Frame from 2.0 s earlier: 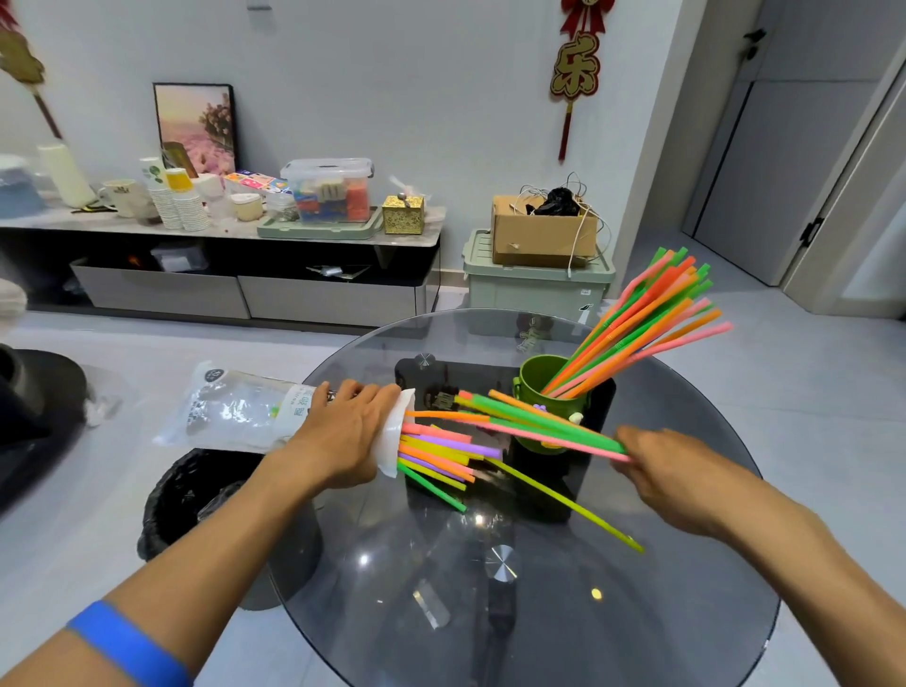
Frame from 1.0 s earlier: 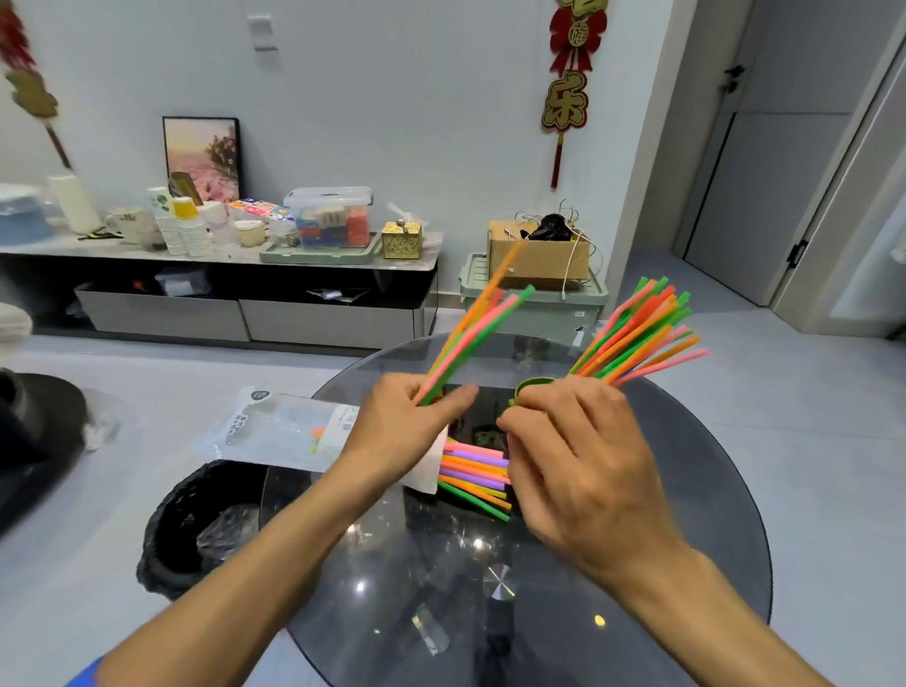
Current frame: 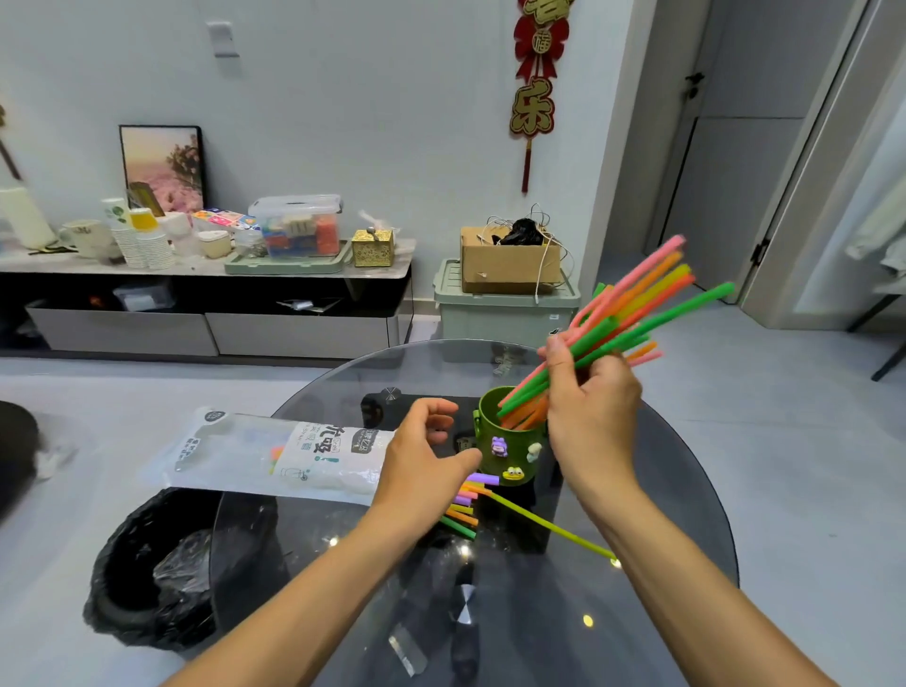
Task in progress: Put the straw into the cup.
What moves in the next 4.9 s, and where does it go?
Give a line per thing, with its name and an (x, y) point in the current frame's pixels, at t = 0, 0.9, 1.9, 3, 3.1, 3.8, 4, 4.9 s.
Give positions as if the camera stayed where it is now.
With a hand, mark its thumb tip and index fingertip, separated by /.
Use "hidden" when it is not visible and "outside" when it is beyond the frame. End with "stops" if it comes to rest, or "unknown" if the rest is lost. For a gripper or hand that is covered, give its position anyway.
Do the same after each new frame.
clear plastic straw package: (290, 455) (290, 455) (268, 455) (278, 474) (276, 474) (296, 475) (289, 477) (306, 467)
small bunch of green, orange and pink straws: (612, 333) (567, 357) (561, 367) (561, 367) (561, 367) (561, 367) (561, 367) hidden
small bunch of pink, purple and yellow straws: (440, 473) (440, 473) (440, 473) (433, 500) (442, 501) (455, 471) (456, 480) (483, 478)
large bundle of colorful straws: (545, 397) (564, 364) (557, 348) stops
left hand: (479, 449)/(458, 410) (434, 439)/(434, 412) (362, 513)/(390, 434) (369, 529)/(403, 456) (365, 527)/(395, 452) (398, 526)/(419, 461) (393, 530)/(412, 468) (447, 478)/(457, 384)
right hand: (550, 339)/(545, 372) (518, 360)/(539, 348) (531, 523)/(527, 523) (438, 508)/(456, 508) (461, 505)/(480, 514) (470, 500)/(476, 492) (469, 503)/(480, 500) (511, 472)/(486, 457)

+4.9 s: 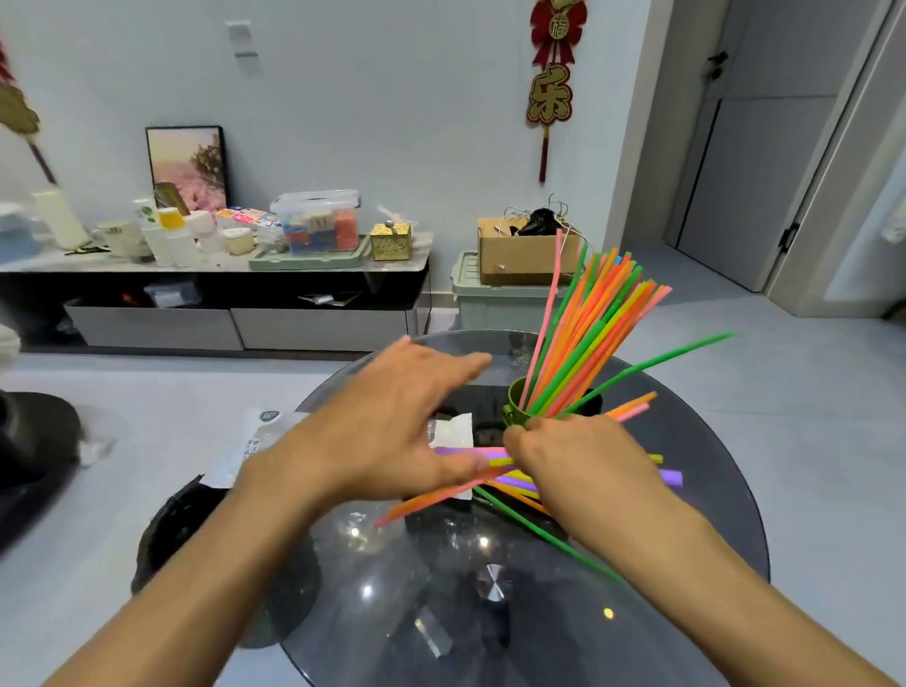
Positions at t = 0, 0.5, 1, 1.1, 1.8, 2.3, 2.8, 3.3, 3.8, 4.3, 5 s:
clear plastic straw package: (290, 436) (290, 436) (290, 436) (290, 436) (290, 436) (290, 436) (290, 436) (290, 436) (290, 436) (290, 436) (344, 445)
small bunch of pink, purple and yellow straws: (510, 460) (432, 389) (472, 463) (480, 461) (438, 289) (531, 331) (548, 333) (551, 306) (566, 334) (568, 354) (563, 363)
large bundle of colorful straws: (585, 333) (585, 333) (585, 333) (585, 333) (585, 333) (588, 331) (584, 331) (581, 303) (592, 321) (596, 331) (587, 331)
left hand: (478, 458)/(485, 367) (464, 401)/(467, 410) (487, 522)/(505, 500) (492, 531)/(512, 511) (504, 258)/(492, 309) (567, 355)/(556, 325) (560, 397)/(544, 328) (575, 381)/(569, 297) (588, 436)/(567, 320) (561, 446)/(559, 337) (420, 518)/(444, 403)
right hand: (539, 454)/(514, 439) (541, 392)/(531, 378) (462, 445)/(458, 421) (465, 435)/(462, 425) (605, 398)/(612, 410) (561, 356)/(585, 322) (566, 422)/(552, 357) (533, 316)/(556, 287) (537, 346)/(556, 315) (536, 370)/(540, 347) (569, 522)/(581, 485)

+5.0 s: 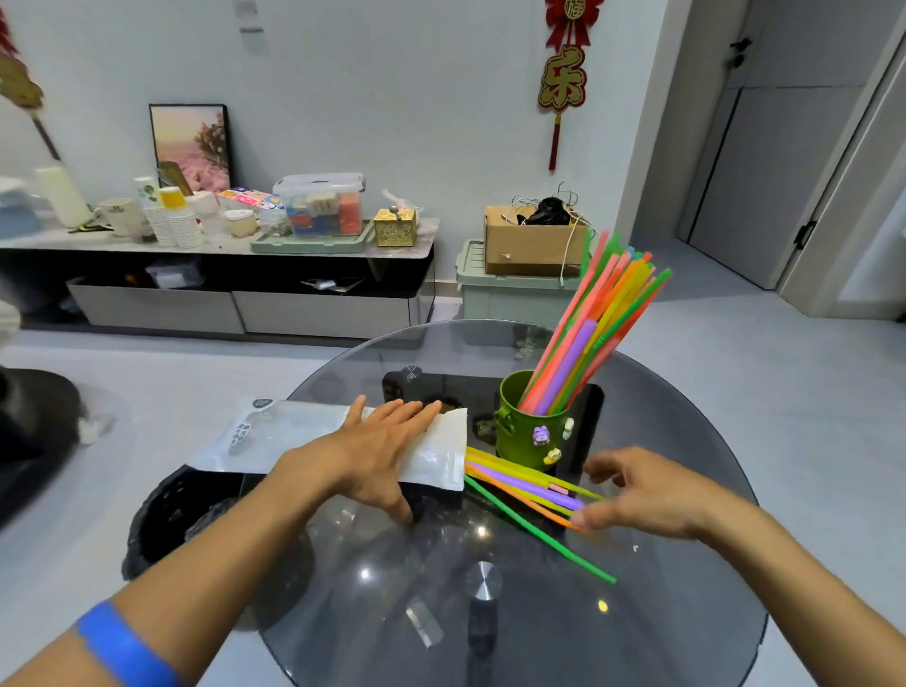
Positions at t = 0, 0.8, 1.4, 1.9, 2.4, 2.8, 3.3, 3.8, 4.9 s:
clear plastic straw package: (328, 436) (305, 408) (212, 336) (349, 428) (315, 425) (338, 414) stops
small bunch of yellow, green, orange and purple straws: (531, 492) (508, 465) (548, 459) (572, 395) (539, 382) (514, 420) (413, 345) (450, 420) (485, 441)
left hand: (409, 513)/(438, 395) (357, 454)/(395, 383) (298, 432)/(337, 364) (394, 485)/(419, 405) (373, 471)/(375, 414) (431, 420)/(442, 348) (460, 371)/(446, 386) (511, 431)/(478, 441) (508, 433)/(516, 440)
right hand: (562, 523)/(577, 484) (543, 499)/(547, 486) (541, 480)/(552, 483) (571, 423)/(596, 439) (562, 427)/(568, 421) (567, 452)/(553, 439) (498, 422)/(505, 390) (443, 435)/(475, 362) (580, 361)/(548, 372)

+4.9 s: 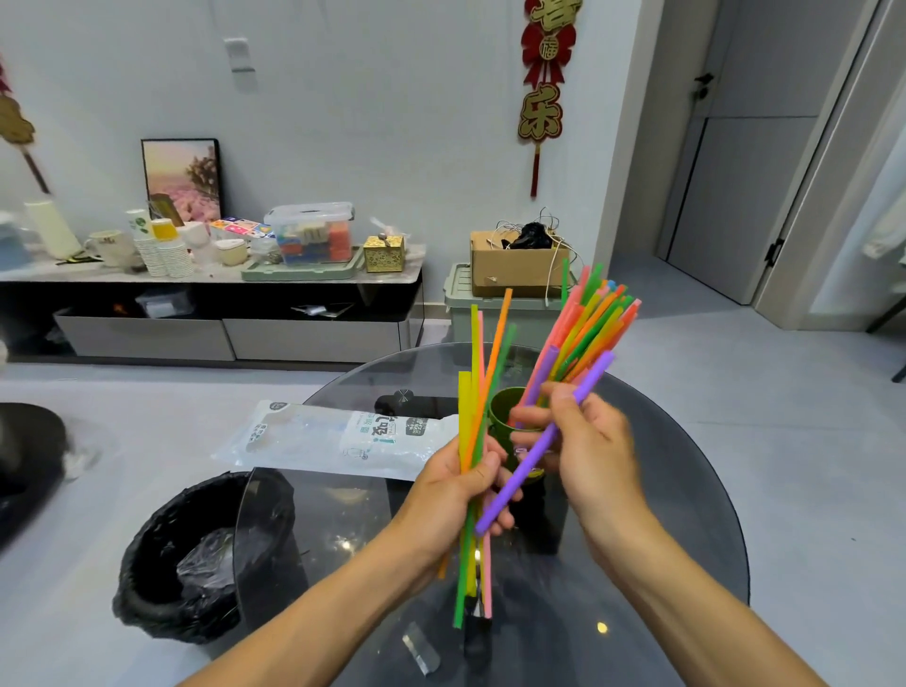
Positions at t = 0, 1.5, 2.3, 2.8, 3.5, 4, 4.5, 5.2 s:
small bunch of yellow, green, orange and purple straws: (476, 460) (445, 448) (424, 430) (443, 475) (476, 311) (490, 277) (537, 307) (550, 353)
large bundle of colorful straws: (578, 337) (578, 337) (578, 337) (578, 337) (578, 337) (578, 337) (572, 344) (549, 345)
left hand: (497, 452)/(505, 458) (445, 466)/(450, 478) (467, 411)/(476, 438) (503, 418)/(482, 459) (489, 243)/(490, 298) (506, 208)/(514, 267) (580, 310)/(527, 259) (526, 397)/(538, 326)
right hand: (561, 383)/(532, 394) (721, 327)/(722, 340) (524, 416)/(520, 431) (522, 435)/(535, 445) (564, 363)/(575, 385) (557, 369)/(575, 383) (548, 371)/(596, 358) (519, 375)/(519, 338)

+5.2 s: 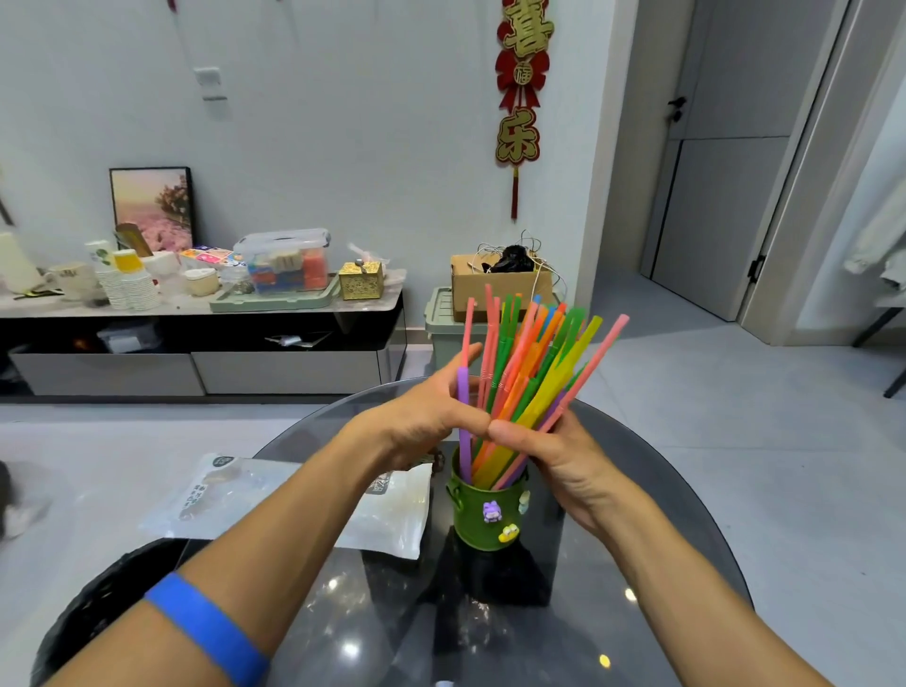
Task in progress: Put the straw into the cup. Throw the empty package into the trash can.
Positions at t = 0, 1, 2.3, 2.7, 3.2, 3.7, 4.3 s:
clear plastic straw package: (276, 503) (276, 503) (276, 503) (276, 503) (268, 529) (119, 452) (109, 583)
small bunch of yellow, green, orange and purple straws: (524, 397) (502, 380) (532, 389) (533, 393) (527, 408) (527, 408) hidden
large bundle of colorful straws: (521, 390) (506, 380) (538, 388) (542, 392) (538, 400) stops
left hand: (496, 452)/(510, 366) (515, 452)/(535, 393) (572, 440)/(545, 379) (523, 460)/(496, 389) (329, 598)/(363, 487) (81, 480)/(80, 462) (79, 586)/(97, 567)
right hand: (486, 429)/(489, 381) (444, 408)/(487, 364) (466, 529)/(492, 442) (467, 520)/(496, 436) (472, 646)/(509, 648) (326, 636)/(335, 639) (267, 603)/(272, 589)

